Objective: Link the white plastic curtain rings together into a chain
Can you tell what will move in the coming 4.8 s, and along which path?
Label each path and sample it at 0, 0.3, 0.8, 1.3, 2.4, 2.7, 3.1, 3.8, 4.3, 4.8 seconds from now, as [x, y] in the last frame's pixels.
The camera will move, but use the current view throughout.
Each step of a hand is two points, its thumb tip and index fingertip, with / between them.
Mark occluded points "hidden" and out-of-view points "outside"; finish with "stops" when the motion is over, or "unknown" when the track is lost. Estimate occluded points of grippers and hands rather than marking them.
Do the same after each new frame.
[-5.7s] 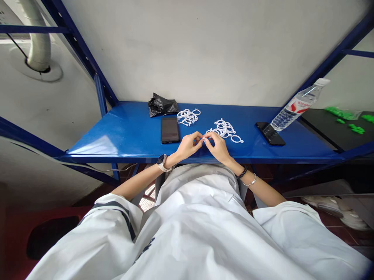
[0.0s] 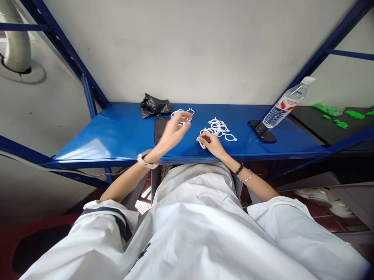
white plastic curtain ring: [201, 142] [202, 143] [201, 141] [201, 142] [198, 142] [198, 142] [198, 142] [199, 142] [196, 137] [196, 137]
left hand: [192, 125]/[193, 119] [203, 140]/[203, 138] [205, 147]/[202, 136] [204, 145]/[201, 137] [200, 138]/[198, 141] [199, 137]/[197, 140] [198, 137]/[197, 138] [200, 139]/[200, 138] [203, 143]/[198, 133] [201, 143]/[198, 133]

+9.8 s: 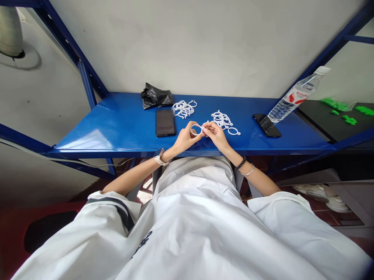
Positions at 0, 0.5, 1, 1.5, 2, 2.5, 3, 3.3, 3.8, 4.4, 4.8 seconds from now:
left hand: [206, 134]/[199, 128] [206, 134]/[199, 130] [206, 132]/[200, 133] [199, 127]/[195, 141] [199, 125]/[193, 143] [199, 124]/[196, 143] [199, 123]/[197, 145] [200, 124]/[197, 145] [200, 124]/[196, 143] [205, 131]/[200, 127] [206, 132]/[200, 130]
right hand: [203, 128]/[203, 128] [202, 129]/[203, 129] [202, 130]/[202, 129] [201, 133]/[200, 129] [199, 136]/[197, 131] [199, 134]/[198, 131] [199, 134]/[198, 133] [199, 134]/[198, 134] [198, 134]/[198, 136] [203, 128]/[203, 129] [203, 129]/[203, 130]

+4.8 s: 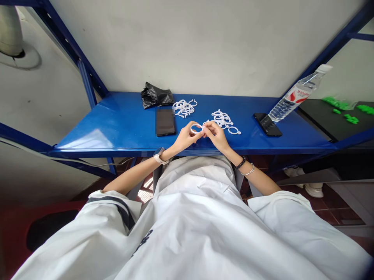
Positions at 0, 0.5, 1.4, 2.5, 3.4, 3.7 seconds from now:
right hand: [203, 128]/[203, 129] [202, 130]/[203, 138] [204, 130]/[204, 138] [204, 130]/[202, 129] [203, 131]/[203, 130] [202, 132]/[202, 132]

